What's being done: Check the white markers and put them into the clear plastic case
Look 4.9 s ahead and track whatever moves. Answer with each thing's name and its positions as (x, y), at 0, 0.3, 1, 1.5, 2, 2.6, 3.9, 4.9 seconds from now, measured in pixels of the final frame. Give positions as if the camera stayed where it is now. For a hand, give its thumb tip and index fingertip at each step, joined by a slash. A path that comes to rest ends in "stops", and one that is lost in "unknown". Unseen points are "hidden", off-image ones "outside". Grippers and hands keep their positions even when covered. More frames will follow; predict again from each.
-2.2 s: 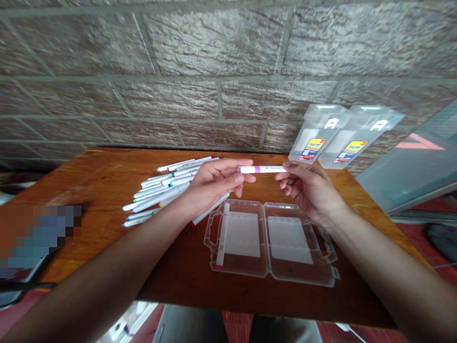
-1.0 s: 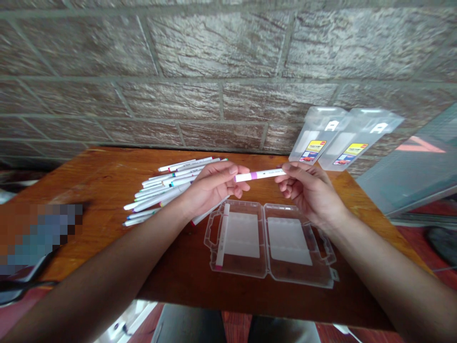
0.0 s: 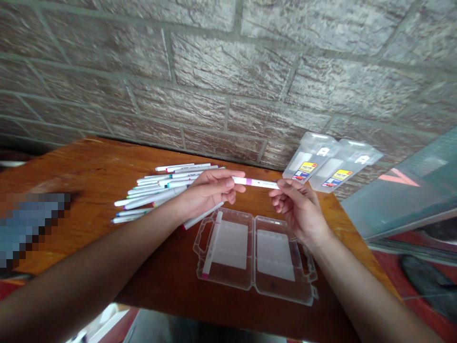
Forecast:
white marker with purple band: (257, 183) (257, 182) (257, 183) (260, 185) (255, 186) (258, 187) (258, 204) (257, 196)
left hand: (235, 183)/(243, 175) (236, 185)/(243, 173) (233, 178)/(242, 176) (240, 184)/(245, 179) (242, 184)/(244, 182) (243, 186)/(244, 183) (251, 208)/(252, 203) (244, 190)/(244, 191)
right hand: (277, 182)/(277, 185) (277, 182)/(277, 185) (279, 182)/(278, 186) (282, 181)/(282, 185) (277, 185)/(276, 189) (268, 190)/(269, 188) (253, 207)/(251, 208) (258, 198)/(257, 196)

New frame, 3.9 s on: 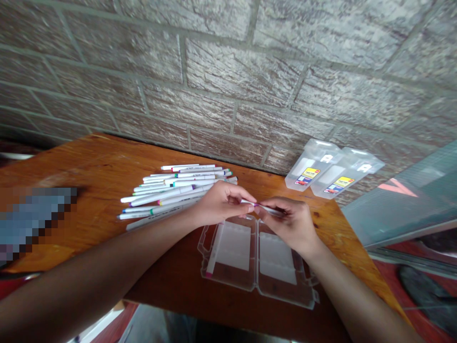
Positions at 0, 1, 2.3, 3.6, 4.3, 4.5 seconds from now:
white marker with purple band: (263, 207) (262, 199) (256, 186) (251, 191) (253, 195) (263, 209)
left hand: (256, 210)/(257, 206) (251, 192)/(250, 193) (242, 177)/(240, 178) (239, 172)/(242, 174) (259, 197)/(261, 194) (265, 215)/(270, 209)
right hand: (258, 210)/(256, 211) (264, 201)/(262, 199) (280, 195)/(275, 188) (271, 202)/(265, 199) (256, 210)/(252, 204) (257, 213)/(250, 207)

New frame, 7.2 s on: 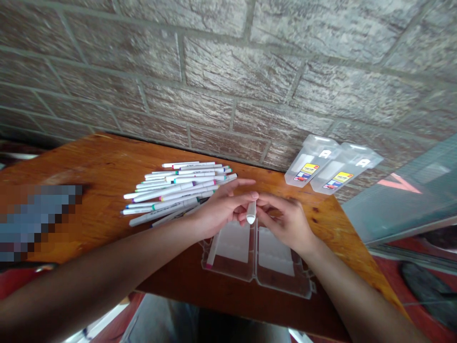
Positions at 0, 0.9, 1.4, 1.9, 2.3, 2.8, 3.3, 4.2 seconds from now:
white marker with purple band: (252, 211) (263, 207) (261, 207) (258, 214) (255, 217) (224, 235) (210, 237) (214, 231)
left hand: (262, 195)/(258, 185) (263, 197)/(266, 202) (262, 197)/(266, 202) (266, 213)/(271, 213) (263, 204)/(256, 199) (242, 196)/(244, 202) (215, 263)/(218, 260) (217, 271)/(223, 267)
right hand: (255, 209)/(247, 203) (257, 208)/(251, 205) (258, 208)/(252, 204) (263, 193)/(259, 179) (261, 194)/(260, 185) (235, 201)/(241, 194) (222, 207)/(231, 201) (225, 216)/(225, 214)

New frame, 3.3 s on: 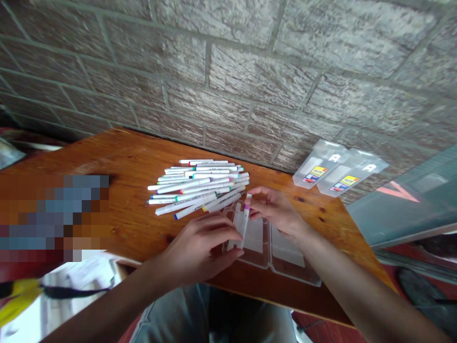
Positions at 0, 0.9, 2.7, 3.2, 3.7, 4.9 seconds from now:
white marker with red band: (196, 161) (196, 161) (196, 161) (196, 161) (201, 160) (280, 180)
left hand: (240, 248)/(242, 246) (239, 257)/(244, 254) (355, 179)/(355, 182) (192, 140)/(196, 142) (185, 163)/(189, 166) (282, 199)/(276, 197)
right hand: (242, 201)/(247, 197) (241, 210)/(240, 210) unknown

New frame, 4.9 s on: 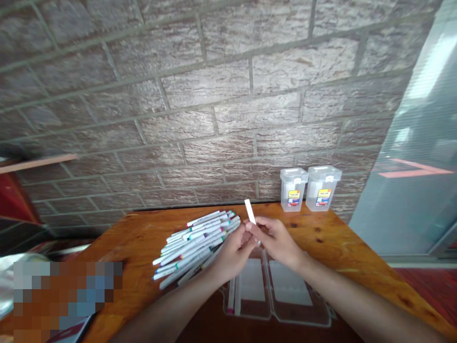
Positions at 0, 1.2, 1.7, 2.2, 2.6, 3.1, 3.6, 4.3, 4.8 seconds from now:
left hand: (260, 235)/(259, 234) (243, 230)/(245, 221) (241, 229)/(244, 224) (241, 228)/(245, 229) (245, 232)/(244, 225) (244, 233)/(243, 224) (240, 227)/(242, 227) (244, 236)/(242, 227) (241, 227)/(242, 226)
right hand: (249, 225)/(247, 234) (261, 217)/(265, 220) stops

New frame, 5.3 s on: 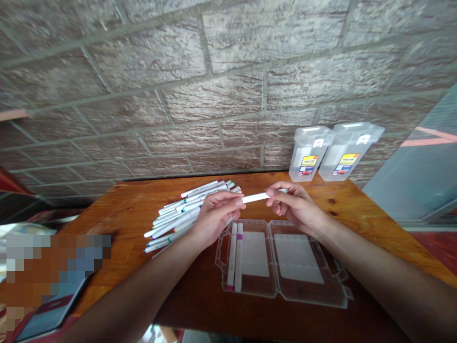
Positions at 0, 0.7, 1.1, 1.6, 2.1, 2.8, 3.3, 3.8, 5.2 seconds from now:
right hand: (266, 192)/(269, 193) (267, 194)/(265, 195) (265, 194)/(265, 195) (264, 196)/(262, 195) (262, 200)/(260, 197) (263, 197)/(259, 199) (263, 194)/(264, 200) (264, 194)/(264, 202) (263, 196)/(261, 196)

